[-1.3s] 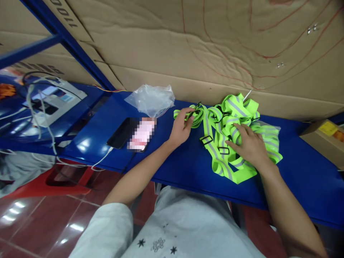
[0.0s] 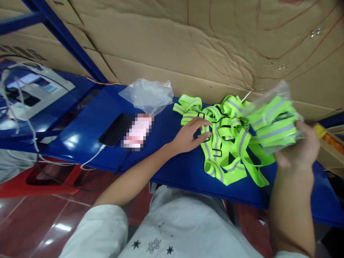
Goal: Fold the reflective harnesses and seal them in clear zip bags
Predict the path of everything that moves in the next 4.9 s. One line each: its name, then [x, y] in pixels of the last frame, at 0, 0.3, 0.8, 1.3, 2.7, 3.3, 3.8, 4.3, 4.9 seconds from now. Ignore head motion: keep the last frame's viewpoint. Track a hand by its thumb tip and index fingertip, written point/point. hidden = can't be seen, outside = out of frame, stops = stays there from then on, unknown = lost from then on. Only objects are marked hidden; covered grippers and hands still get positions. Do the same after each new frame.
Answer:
small clear zip bag: [270, 119] [218, 132] [217, 121] [215, 132] [239, 109] hidden hidden [298, 130] [277, 129]
neon reflective harness with large black buckle: [273, 125] [219, 132] [218, 122] [216, 134] [234, 114] [219, 114] [210, 114] stops
loose tangled neon reflective harness: [228, 138] [228, 138] [228, 138] [228, 138] [228, 138] [228, 138] [228, 138] [244, 147] [247, 133]
left hand: [209, 133]/[210, 123] [209, 129]/[208, 126] [200, 118]/[200, 118] [212, 139]/[210, 138] [204, 127]/[202, 116] [216, 166]/[221, 149] [213, 160]/[216, 147] [209, 144]/[213, 137] [232, 153]/[236, 149]
right hand: [286, 123]/[274, 114] [242, 128]/[219, 125] [235, 129]/[239, 120] [211, 142]/[214, 136] [270, 94]/[275, 97] unknown

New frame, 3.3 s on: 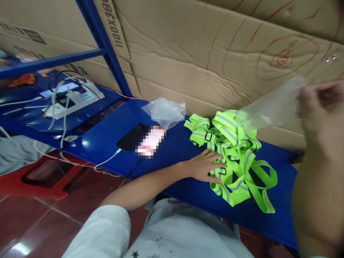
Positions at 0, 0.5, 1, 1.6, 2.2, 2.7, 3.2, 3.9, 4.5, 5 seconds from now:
small clear zip bag: hidden hidden [296, 157] [279, 154] [281, 159] stops
neon reflective harness with large black buckle: [227, 134] [218, 133] [218, 133] [218, 133] [220, 133] [206, 136] [209, 147] [211, 139] stops
loose tangled neon reflective harness: [239, 165] [239, 165] [249, 164] [252, 154] [250, 158] [244, 156] stops
left hand: [221, 182]/[225, 166] [217, 177]/[220, 165] [214, 161]/[218, 154] [236, 172]/[239, 169] [227, 149]/[233, 133] [204, 128]/[200, 125] [210, 141]/[210, 132] [211, 151]/[206, 150] [214, 158]/[214, 146] [212, 155]/[209, 147]

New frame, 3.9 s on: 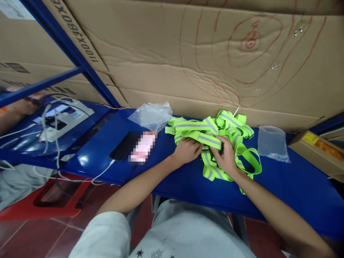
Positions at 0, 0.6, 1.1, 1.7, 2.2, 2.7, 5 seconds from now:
neon reflective harness with large black buckle: [200, 135] [202, 135] [200, 136] [202, 135] [201, 133] [205, 144] [190, 134]
left hand: [203, 146]/[199, 146] [205, 153]/[205, 141] [204, 151]/[201, 143] [190, 130]/[195, 128] [198, 134]/[202, 132] [200, 153]/[205, 144] [184, 114]/[189, 102]
right hand: [213, 148]/[216, 137] [212, 150]/[211, 140] [207, 152]/[212, 138] [216, 152]/[217, 141] [209, 151]/[212, 140] [223, 149]/[222, 141] [210, 136]/[207, 126]

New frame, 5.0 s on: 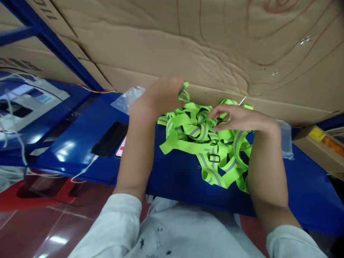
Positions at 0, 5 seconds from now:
loose tangled neon reflective harness: [230, 145] [243, 128]
right hand: [211, 130]/[208, 118] [231, 162]/[220, 156]

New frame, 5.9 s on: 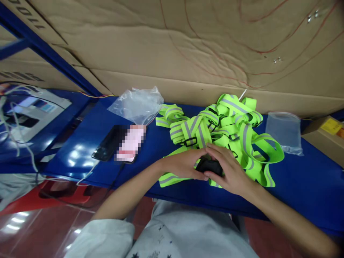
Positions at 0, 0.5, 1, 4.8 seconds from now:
neon reflective harness with large black buckle: [199, 154] [202, 156] [203, 163] [215, 175]
left hand: [209, 180]/[216, 160] [203, 157]/[211, 141] [210, 170]/[212, 153] [174, 144]/[169, 127]
right hand: [208, 172]/[208, 148] [226, 167]/[222, 150] [216, 173]/[212, 149] [289, 160]/[297, 135]

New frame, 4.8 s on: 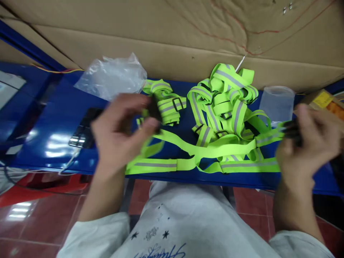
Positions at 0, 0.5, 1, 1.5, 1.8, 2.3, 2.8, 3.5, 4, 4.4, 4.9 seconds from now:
neon reflective harness with large black buckle: [207, 153] [207, 150] [208, 150] [206, 150] [205, 153] [218, 148] [207, 140] [210, 146] [209, 146] [206, 145] [203, 153]
left hand: [158, 121]/[150, 100] [209, 143]/[208, 130] [209, 142]/[211, 129] [207, 140]/[208, 129] [205, 156]/[210, 136] [208, 155]/[216, 121] [203, 129]/[202, 112] [215, 139]/[207, 116] [216, 147]/[220, 134] [212, 137]/[205, 133] [217, 142]/[216, 131]
right hand: [282, 134]/[295, 106] [235, 135]/[232, 107] [234, 134]/[231, 107] [212, 142]/[217, 115] [206, 164]/[206, 129] [272, 114]/[225, 117] unknown

